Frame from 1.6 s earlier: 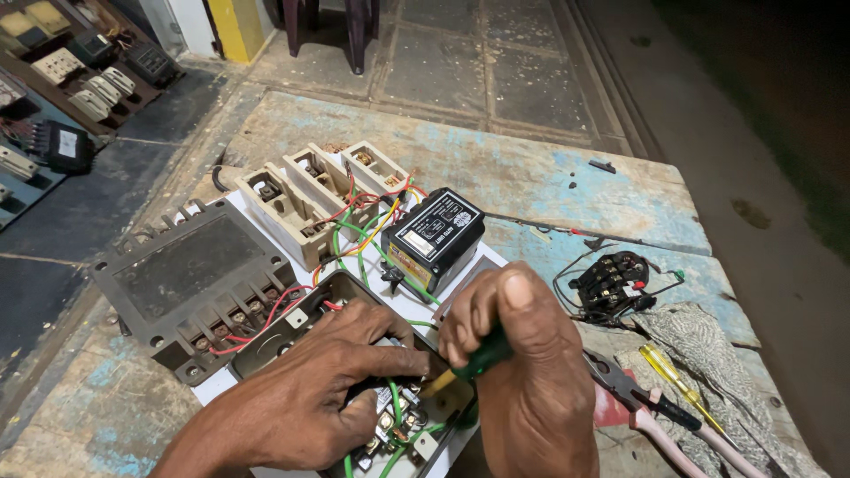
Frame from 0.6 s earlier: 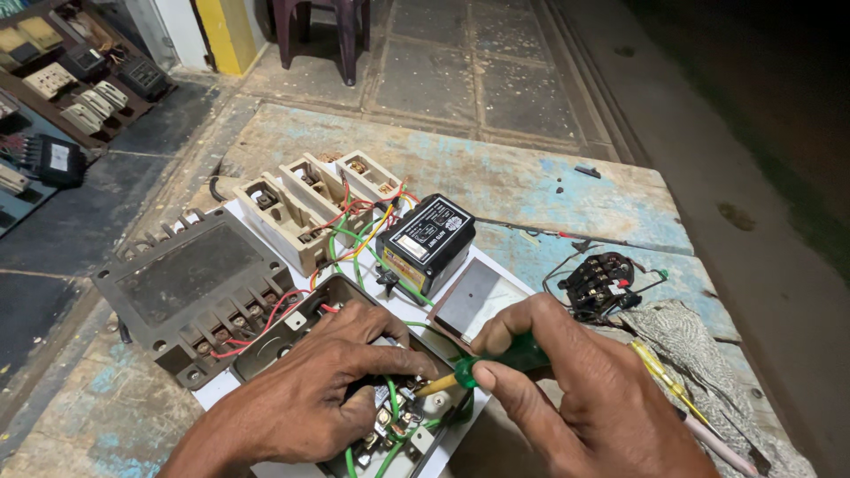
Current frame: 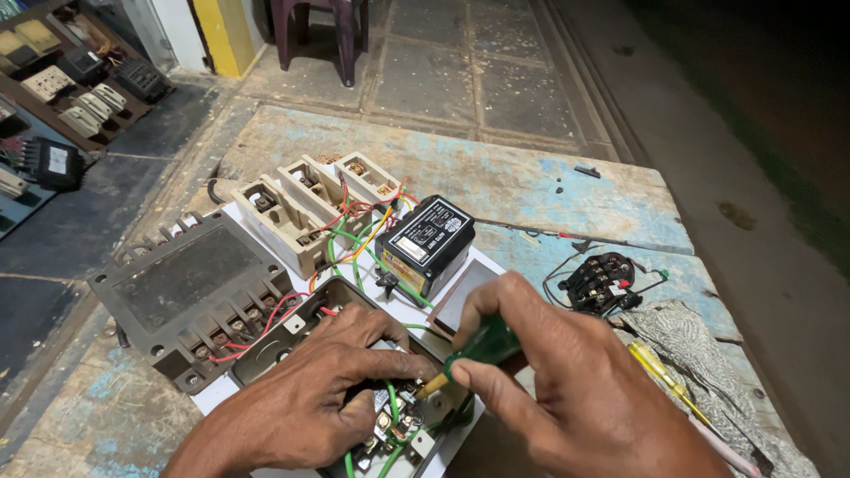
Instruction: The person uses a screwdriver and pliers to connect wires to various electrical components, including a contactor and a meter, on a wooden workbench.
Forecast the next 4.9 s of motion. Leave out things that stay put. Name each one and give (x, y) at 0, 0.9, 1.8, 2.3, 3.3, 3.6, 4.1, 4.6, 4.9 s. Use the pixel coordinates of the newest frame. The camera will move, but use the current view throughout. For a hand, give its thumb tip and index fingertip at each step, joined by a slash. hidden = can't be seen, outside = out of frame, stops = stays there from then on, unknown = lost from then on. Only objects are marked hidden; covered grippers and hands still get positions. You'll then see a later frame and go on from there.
green-handled screwdriver: (465, 361) (465, 365) (482, 367) (466, 368) (454, 363) (456, 361) (465, 361) (460, 356) (461, 349)
left hand: (356, 418)/(425, 376) (349, 422)/(402, 371) (370, 389)/(413, 366) (349, 396)/(415, 366) (353, 404)/(409, 367) (347, 408)/(413, 376) (347, 410)/(404, 383) (355, 405)/(418, 370) (358, 414)/(410, 375)
right hand: (467, 381)/(474, 328) (460, 379)/(471, 322) (477, 361)/(510, 324) (458, 373)/(485, 344) (449, 390)/(464, 347) (456, 379)/(478, 324) (453, 374)/(471, 337) (451, 377)/(469, 340) (461, 364)/(469, 328)

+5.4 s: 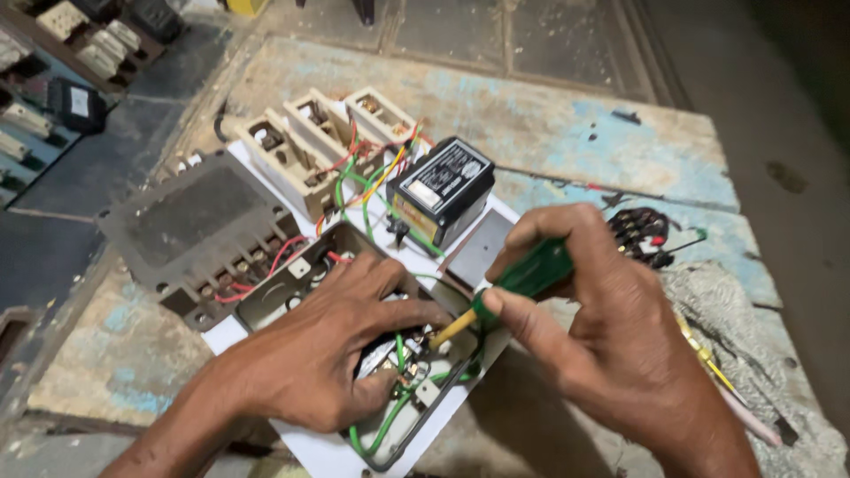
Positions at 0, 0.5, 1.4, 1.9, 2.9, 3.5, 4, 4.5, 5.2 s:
green-handled screwdriver: (499, 295) (495, 307) (531, 304) (532, 305) (497, 343) (473, 347) (481, 312) (483, 317) (505, 311)
left hand: (376, 388)/(445, 321) (354, 384)/(439, 321) (365, 389)/(434, 316) (364, 393)/(422, 299) (385, 378)/(429, 311) (372, 387)/(441, 318) (395, 371)/(447, 318) (385, 365)/(446, 305) (385, 362)/(445, 310)
right hand: (494, 300)/(518, 248) (492, 322)/(527, 270) (525, 293)/(578, 265) (524, 301)/(580, 258) (488, 362)/(511, 353) (472, 368)/(502, 346) (463, 342)/(476, 286) (468, 343)/(450, 300) (506, 327)/(520, 284)

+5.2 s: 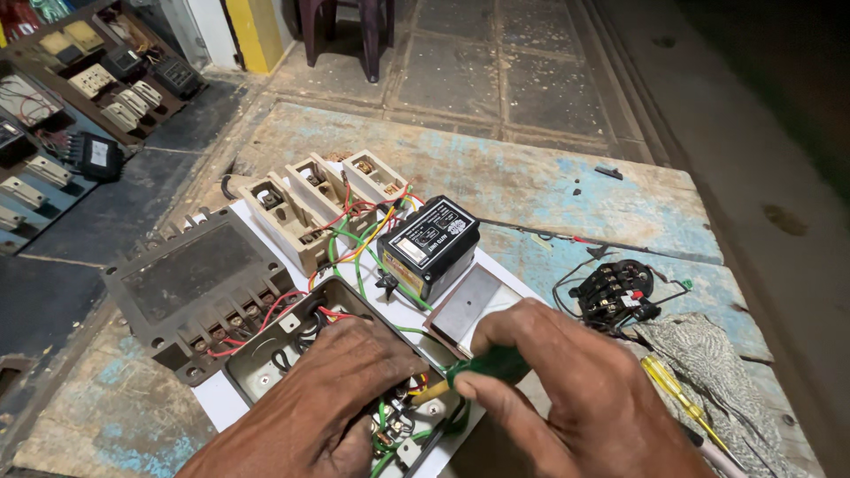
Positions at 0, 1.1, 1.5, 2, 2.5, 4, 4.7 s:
green-handled screwdriver: (465, 374) (656, 321) (445, 408) (446, 396) (401, 416) (425, 421) (337, 477)
white panel board with wired electrical components: (344, 304) (344, 304) (339, 308) (327, 311) (304, 308) (318, 314) (318, 314)
left hand: (355, 423)/(417, 369) (387, 436)/(389, 349) (386, 459)/(283, 366) (350, 443)/(273, 359) (258, 461)/(231, 331) (314, 427)/(306, 338) (301, 430)/(303, 336)
right hand: (465, 392)/(480, 347) (649, 267)/(638, 272) (450, 422)/(447, 367) (438, 398)/(440, 380) (395, 426)/(399, 418) (541, 386)/(418, 441) outside

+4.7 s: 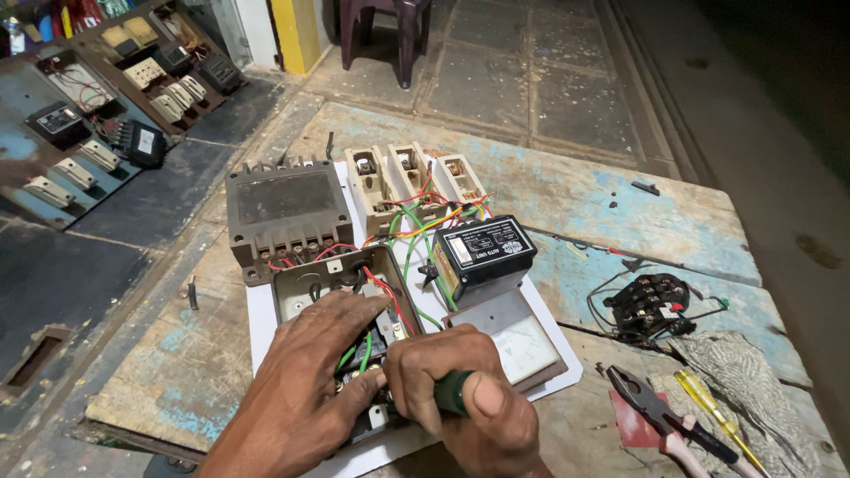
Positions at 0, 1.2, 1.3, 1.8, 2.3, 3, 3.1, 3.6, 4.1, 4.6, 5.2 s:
green-handled screwdriver: (449, 392) (408, 382) (410, 379) (406, 367) (411, 348) hidden hidden hidden hidden hidden hidden
left hand: (375, 380)/(379, 297) (380, 389)/(411, 368) (384, 392)/(406, 372) (390, 387)/(405, 364) (385, 396)/(414, 371) (396, 387)/(409, 362) (396, 388)/(405, 368) (395, 394)/(413, 368) (391, 396)/(408, 374) (394, 393)/(406, 363) (389, 399)/(408, 377)
right hand: (484, 394)/(442, 424) (414, 330)/(406, 380) (411, 324)/(401, 373) (400, 304)/(401, 366) (386, 365)/(426, 324) (392, 372)/(407, 330) (409, 374)/(412, 337) (410, 386)/(383, 327) (416, 388)/(386, 331) (418, 408)/(381, 343) (422, 381)/(426, 333)

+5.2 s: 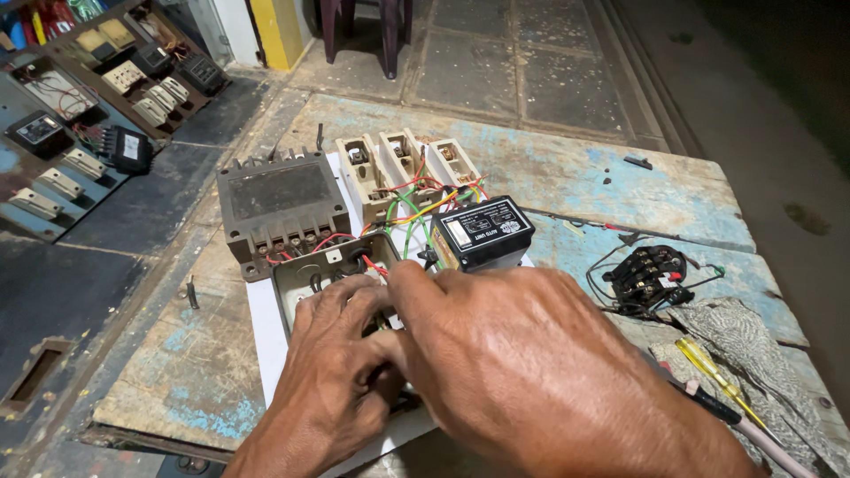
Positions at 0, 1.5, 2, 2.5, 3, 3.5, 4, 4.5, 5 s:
green-handled screwdriver: hidden (393, 328) (428, 339) (413, 346) hidden hidden hidden (419, 346) (431, 334)
left hand: (394, 381)/(412, 358) (383, 375)/(413, 337) (405, 374)/(412, 347) (391, 377)/(412, 340) (404, 377)/(413, 332) (409, 379)/(415, 333) (401, 380)/(420, 337) (396, 372)/(416, 342) (398, 380)/(414, 344)
right hand: (425, 356)/(426, 311) (419, 366)/(417, 321) (414, 355)/(445, 318) (432, 384)/(427, 318) (455, 401)/(401, 327) (458, 396)/(392, 322) (456, 399)/(409, 335) (442, 370)/(412, 306) (395, 340)/(406, 351)

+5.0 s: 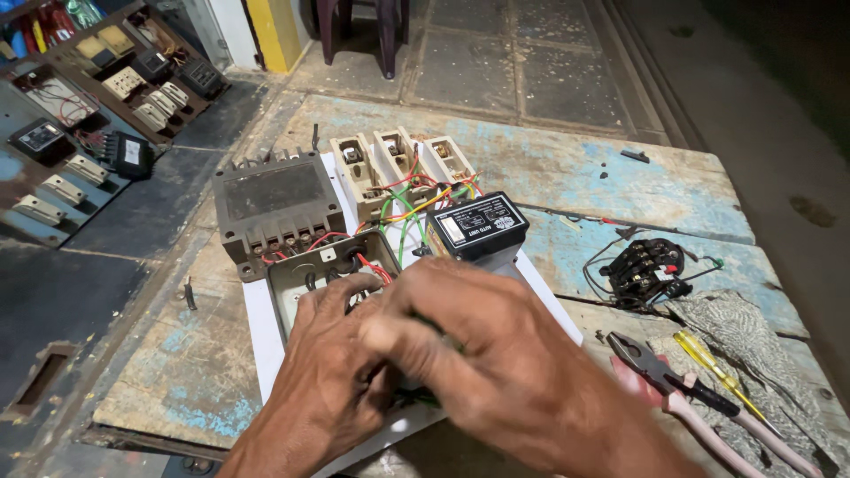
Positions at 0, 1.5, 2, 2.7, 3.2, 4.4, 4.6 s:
green-handled screwdriver: (422, 327) (431, 327) (421, 330) (418, 344) (423, 347) (425, 364) (446, 340)
left hand: (393, 374)/(409, 338) (390, 368)/(414, 348) (388, 364)/(411, 346) (398, 364)/(411, 343) (390, 366)/(414, 345) (366, 388)/(370, 292) (357, 406)/(380, 286)
right hand: (385, 334)/(398, 344) (421, 268)/(446, 341) (415, 271)/(422, 344) (403, 278)/(419, 355) (417, 289)/(433, 352) (451, 294)/(444, 348) (458, 281)/(444, 350)

